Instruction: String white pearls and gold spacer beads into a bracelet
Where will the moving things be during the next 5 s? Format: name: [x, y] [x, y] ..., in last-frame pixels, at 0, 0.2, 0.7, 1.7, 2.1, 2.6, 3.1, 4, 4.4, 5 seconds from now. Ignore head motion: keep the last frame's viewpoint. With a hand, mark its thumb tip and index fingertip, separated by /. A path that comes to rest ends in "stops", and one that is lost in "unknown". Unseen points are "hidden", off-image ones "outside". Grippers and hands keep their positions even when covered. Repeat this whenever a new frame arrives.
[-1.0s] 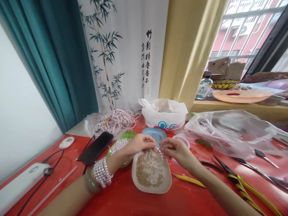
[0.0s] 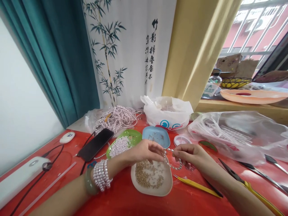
pearl and gold bead bracelet strand: [173, 160] [173, 159] [169, 162] [172, 163] [174, 163] [176, 160] [177, 160] [146, 152] [127, 140] [128, 148]
left hand: [165, 160]/[166, 154] [164, 159]/[166, 157] [158, 146]/[159, 146] [162, 157]/[161, 155] [155, 151]/[158, 152] [159, 153]/[159, 154] [156, 152]/[158, 153] [152, 138]/[153, 136] [129, 133]/[131, 135] [130, 143]/[131, 143]
right hand: [172, 151]/[174, 159] [172, 151]/[176, 160] [166, 163]/[170, 168] [169, 152]/[173, 161] [170, 152]/[175, 162] [173, 149]/[180, 160] [173, 151]/[180, 161] [162, 162]/[161, 164] [166, 155]/[162, 155] [165, 157]/[162, 157]

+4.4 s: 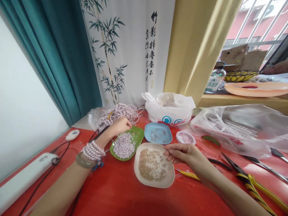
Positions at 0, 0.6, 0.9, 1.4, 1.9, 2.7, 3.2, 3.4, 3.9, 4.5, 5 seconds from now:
pearl and gold bead bracelet strand: [130, 137] [131, 144] [135, 139] [153, 157] [154, 158] [157, 163] [159, 164] [159, 165] [158, 164] [154, 169] [154, 170]
left hand: [131, 130]/[134, 131] [133, 139]/[134, 139] [146, 132]/[147, 132] [165, 146]/[164, 143] [167, 149]/[167, 146] [169, 149]/[166, 148] [170, 150]/[168, 151] [169, 151]/[167, 152] [163, 150]/[167, 143] [159, 150]/[160, 137] [161, 151]/[162, 139]
right hand: [168, 150]/[164, 149] [167, 151]/[164, 152] [169, 147]/[170, 145] [171, 149]/[171, 152] [172, 152]/[171, 154] [173, 152]/[171, 156] [171, 151]/[166, 149] [170, 152]/[164, 150] [172, 154]/[168, 155] [167, 163]/[166, 165] [165, 162]/[164, 165]

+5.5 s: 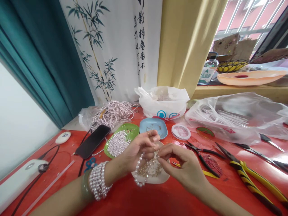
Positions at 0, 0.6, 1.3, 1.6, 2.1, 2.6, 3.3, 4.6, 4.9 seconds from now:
pearl and gold bead bracelet strand: [143, 168] [152, 168] [155, 166] [154, 166] [151, 168] [150, 164] [152, 163] [150, 154] [151, 158]
small black-handled pliers: [200, 153] [200, 153] [200, 153] [200, 153] [200, 153] [200, 154] [221, 117] [182, 153] [181, 151]
left hand: [155, 148]/[155, 136] [164, 147]/[162, 140] [168, 148]/[172, 146] [169, 151]/[171, 147] [169, 149]/[170, 147] [166, 142]/[166, 141] [165, 143]/[165, 141] [161, 141]/[162, 140] [162, 140]/[162, 141]
right hand: [160, 158]/[159, 160] [168, 150]/[165, 154] [170, 148]/[169, 148] [167, 148]/[168, 150] [171, 145]/[166, 148] [203, 162]/[206, 151] [221, 130]/[210, 122] [177, 155]/[173, 156] [184, 152]/[178, 143]

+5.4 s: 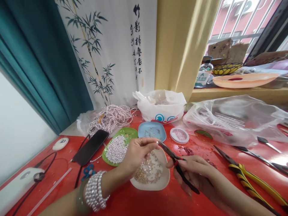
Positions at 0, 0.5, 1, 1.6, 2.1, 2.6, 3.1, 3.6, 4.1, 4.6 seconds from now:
pearl and gold bead bracelet strand: [147, 163] [147, 163] [146, 165] [145, 166] [153, 157] [162, 160] [163, 158] [161, 155] [157, 160] [151, 162]
small black-handled pliers: [176, 161] [178, 162] [179, 161] [180, 158] [183, 159] [181, 162] [182, 160] [182, 160] [182, 161] [181, 162]
left hand: [159, 144]/[159, 141] [159, 144]/[159, 142] [159, 145]/[159, 143] [158, 145]/[159, 145] [158, 144]/[160, 146] [163, 150]/[166, 146] [161, 146]/[162, 144] [160, 147]/[162, 144] [160, 148]/[163, 145] [160, 149]/[163, 148]
right hand: [177, 160]/[169, 168] [178, 157]/[167, 164] [179, 157]/[171, 166] [176, 162]/[181, 176] [179, 164]/[176, 168] [180, 168]/[169, 164] [182, 164]/[173, 152] [184, 163]/[174, 151] [184, 164]/[174, 155] [184, 165]/[176, 166]

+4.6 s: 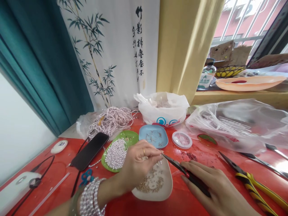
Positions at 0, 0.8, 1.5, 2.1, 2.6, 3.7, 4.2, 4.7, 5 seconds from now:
pearl and gold bead bracelet strand: [152, 171] [163, 170] [162, 174] [159, 171] [163, 163] [158, 213] [162, 212] [166, 211] [168, 211]
small black-handled pliers: [184, 172] [184, 174] [185, 175] [184, 174] [196, 183] [210, 195] stops
left hand: [162, 156]/[166, 155] [163, 156]/[165, 157] [163, 158]/[167, 162] [162, 156]/[165, 158] [160, 147]/[161, 150] [166, 213]/outside outside outside outside
right hand: [188, 174]/[179, 175] [185, 176]/[175, 174] [189, 178]/[178, 164] [186, 176]/[175, 167] [215, 205]/[190, 170] outside unknown

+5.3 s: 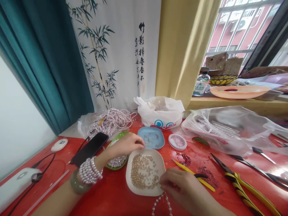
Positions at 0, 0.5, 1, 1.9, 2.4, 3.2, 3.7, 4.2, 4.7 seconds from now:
left hand: [143, 147]/[145, 148] [149, 136]/[152, 136] [155, 139]/[155, 137] [144, 139]/[145, 140] [145, 139]/[145, 141] [146, 138]/[148, 139] [146, 139]/[146, 141] [151, 140]/[152, 139] [170, 158]/[170, 149]
right hand: [163, 183]/[160, 190] [160, 179]/[155, 182] [170, 166]/[165, 167] [171, 163]/[168, 167] [172, 164]/[168, 168] [172, 165]/[167, 168] [172, 164]/[168, 168] [172, 162]/[168, 164] [174, 159]/[171, 159]

